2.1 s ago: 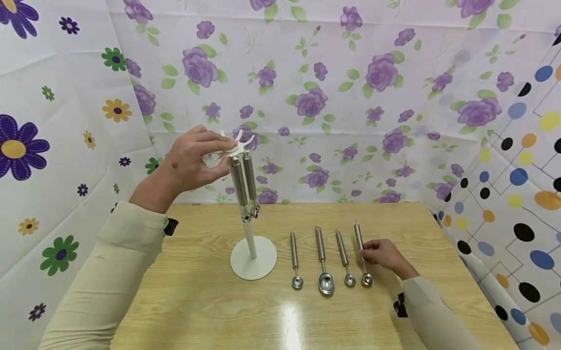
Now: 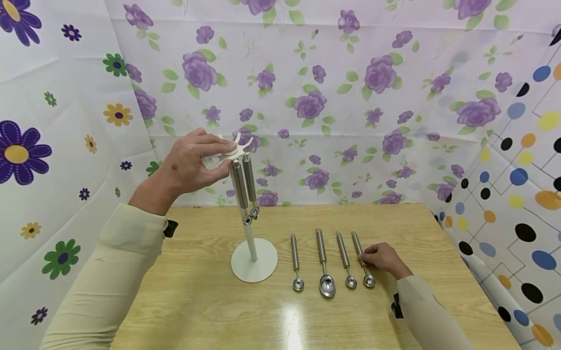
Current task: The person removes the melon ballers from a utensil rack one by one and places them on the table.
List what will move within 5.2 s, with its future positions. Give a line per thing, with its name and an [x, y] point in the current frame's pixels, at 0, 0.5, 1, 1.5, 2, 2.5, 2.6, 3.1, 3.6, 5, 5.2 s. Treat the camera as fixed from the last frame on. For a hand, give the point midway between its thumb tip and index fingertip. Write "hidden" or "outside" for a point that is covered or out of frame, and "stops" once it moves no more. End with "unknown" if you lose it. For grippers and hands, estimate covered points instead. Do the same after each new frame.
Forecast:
steel melon baller: [251, 186] [251, 186] [251, 186] [251, 186] [251, 186] [251, 186] [251, 186] [251, 185] [262, 180] [375, 222] [379, 230]
right hand: [356, 255] [352, 234] [330, 213] [302, 199] [280, 188] [266, 185] [263, 184] [246, 187] [258, 185] [366, 225] [370, 230]

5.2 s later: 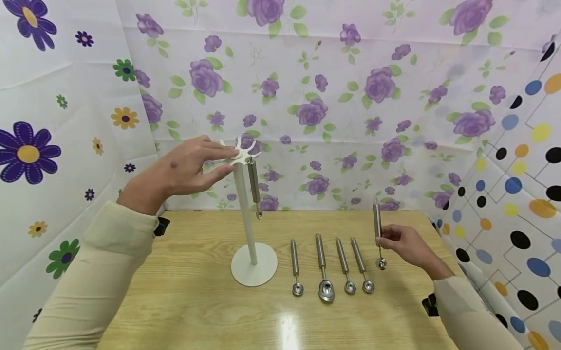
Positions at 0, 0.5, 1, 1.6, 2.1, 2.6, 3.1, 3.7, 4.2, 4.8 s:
steel melon baller: [379, 234] [380, 244] [380, 259] [376, 263] stops
right hand: [370, 235] [372, 243] [374, 258] [370, 262] [370, 262] [371, 258] [364, 236] [344, 219] [311, 203] [268, 200]

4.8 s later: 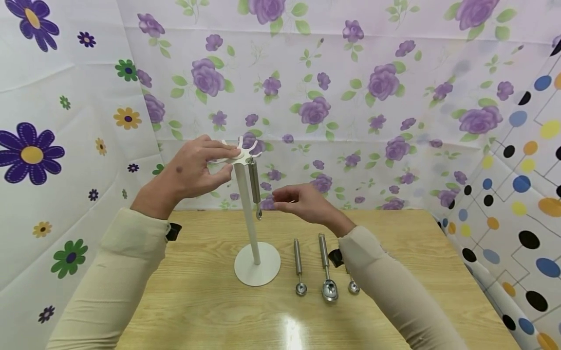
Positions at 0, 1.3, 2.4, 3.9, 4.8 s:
steel melon baller: [255, 189] [262, 188] [341, 209] [390, 241] [395, 266]
right hand: [270, 200] [257, 198] [333, 216] [382, 245] [387, 267]

